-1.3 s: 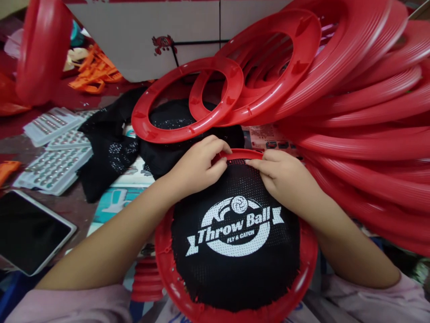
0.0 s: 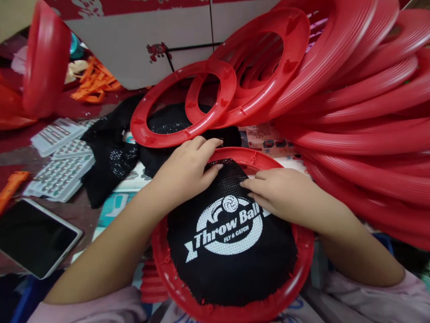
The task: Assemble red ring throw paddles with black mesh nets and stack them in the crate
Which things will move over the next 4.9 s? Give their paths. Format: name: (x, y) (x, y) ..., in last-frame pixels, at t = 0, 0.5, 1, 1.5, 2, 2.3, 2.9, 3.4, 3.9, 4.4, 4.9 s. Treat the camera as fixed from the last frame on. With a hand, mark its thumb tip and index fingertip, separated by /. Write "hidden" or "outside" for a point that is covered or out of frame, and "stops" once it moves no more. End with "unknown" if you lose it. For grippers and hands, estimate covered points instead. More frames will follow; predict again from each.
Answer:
red ring with black Throw Ball mesh: (232, 233) (237, 235) (236, 236) (236, 236) (236, 234) (236, 235) (239, 228) (240, 232) (239, 233) (239, 235) (238, 237)
left hand: (219, 166)/(221, 144) (229, 165)/(229, 167) (227, 160)/(220, 167) (227, 160)/(222, 165) (226, 161)/(231, 158) (229, 166)/(244, 161) (219, 164)/(224, 148) (237, 169)/(242, 167) (231, 162)/(231, 167) (229, 159)/(227, 162) (228, 163)/(227, 165)
right hand: (255, 190)/(246, 189) (248, 177)/(242, 177) (251, 171)/(239, 169) (252, 170)/(240, 169) (254, 164)/(244, 164) (254, 164)/(246, 164) (259, 180)/(249, 175) (260, 173)/(250, 175) (254, 167)/(244, 171) (256, 166)/(243, 167) (261, 165)/(247, 160)

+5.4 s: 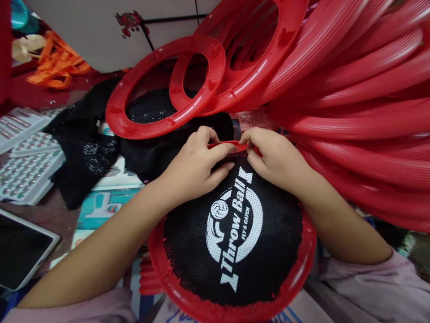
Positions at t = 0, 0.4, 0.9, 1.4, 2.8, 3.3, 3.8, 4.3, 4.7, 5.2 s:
red ring with black Throw Ball mesh: (232, 229) (232, 228) (222, 227) (224, 227) (227, 230) (226, 229) (225, 230) (224, 232) (230, 228) (231, 226)
left hand: (230, 164)/(235, 149) (230, 166)/(235, 154) (207, 164)/(201, 146) (219, 161)/(228, 153) (220, 151)/(216, 159) (221, 153)/(219, 159) (222, 156)/(221, 161) (219, 158)/(215, 160) (215, 157)/(212, 151) (222, 165)/(237, 150)
right hand: (252, 149)/(239, 146) (249, 150)/(236, 146) (250, 164)/(251, 165) (247, 167)/(251, 171) (240, 156)/(230, 155) (246, 152)/(238, 138) (246, 152)/(238, 144) (250, 154)/(251, 156) (250, 155)/(250, 160) (249, 145)/(251, 151)

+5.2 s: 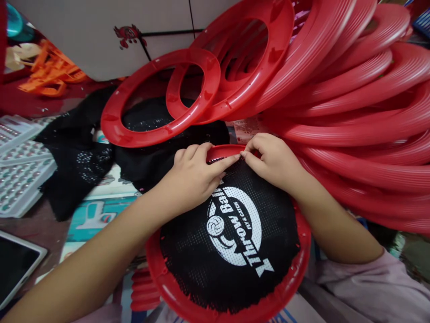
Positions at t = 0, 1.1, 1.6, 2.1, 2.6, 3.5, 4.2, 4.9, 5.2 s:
red ring with black Throw Ball mesh: (228, 233) (227, 235) (228, 236) (232, 241) (239, 247) hidden outside hidden hidden
red ribbed cover ring: (230, 59) (230, 59) (230, 59) (230, 59) (213, 63) (142, 25) (159, 282) hidden (270, 267)
right hand: (244, 152)/(246, 158) (241, 153)/(244, 158) (242, 154)/(244, 159) (232, 162)/(230, 154) (185, 135)/(172, 123) unknown

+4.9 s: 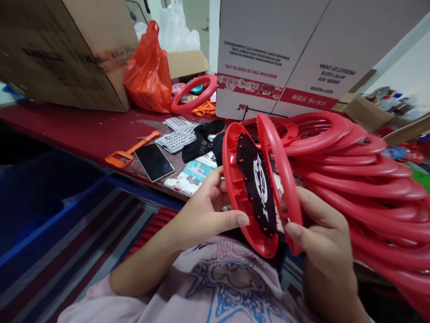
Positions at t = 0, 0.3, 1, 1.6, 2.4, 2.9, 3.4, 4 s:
red ring with black Throw Ball mesh: (250, 188) (252, 181) (259, 180) (263, 182) (267, 181) (250, 174) (211, 212) (190, 231)
red ribbed cover ring: (280, 182) (294, 184) (274, 180) (277, 182) (282, 180) (256, 175) (218, 214) (204, 215)
left hand: (251, 221)/(242, 166) (259, 215)/(256, 158) (282, 230)/(265, 158) (288, 236)/(271, 160) (288, 246)/(266, 161) (246, 213)/(236, 178) (153, 231)/(163, 213) (144, 245)/(153, 229)
right hand: (279, 225)/(279, 189) (307, 261)/(315, 216) (276, 257)/(283, 225) (278, 256)/(280, 226) (277, 257)/(277, 234) (238, 242)/(236, 223) (265, 225)/(271, 191) (221, 249)/(220, 221)

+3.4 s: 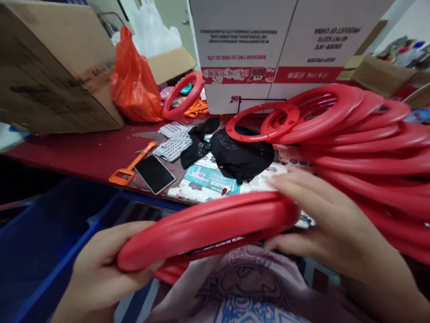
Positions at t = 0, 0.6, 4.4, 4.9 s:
red ring with black Throw Ball mesh: (210, 226) (197, 243) (203, 215) (216, 212)
red ribbed cover ring: (211, 235) (197, 255) (202, 221) (215, 217)
left hand: (156, 252)/(161, 233) (154, 263)/(161, 245) unknown
right hand: (272, 233)/(272, 194) (228, 263)/(225, 230) (229, 239)/(237, 223) (242, 217)/(246, 216)

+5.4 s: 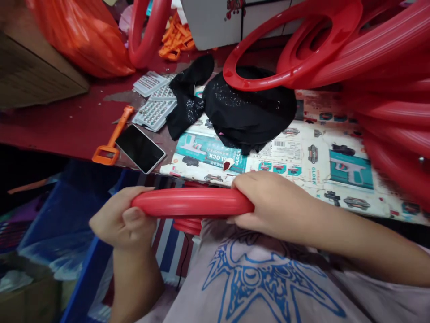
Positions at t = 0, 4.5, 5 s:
red ring with black Throw Ball mesh: (193, 200) (166, 265) (181, 249)
red ribbed cover ring: (193, 207) (167, 263) (181, 248)

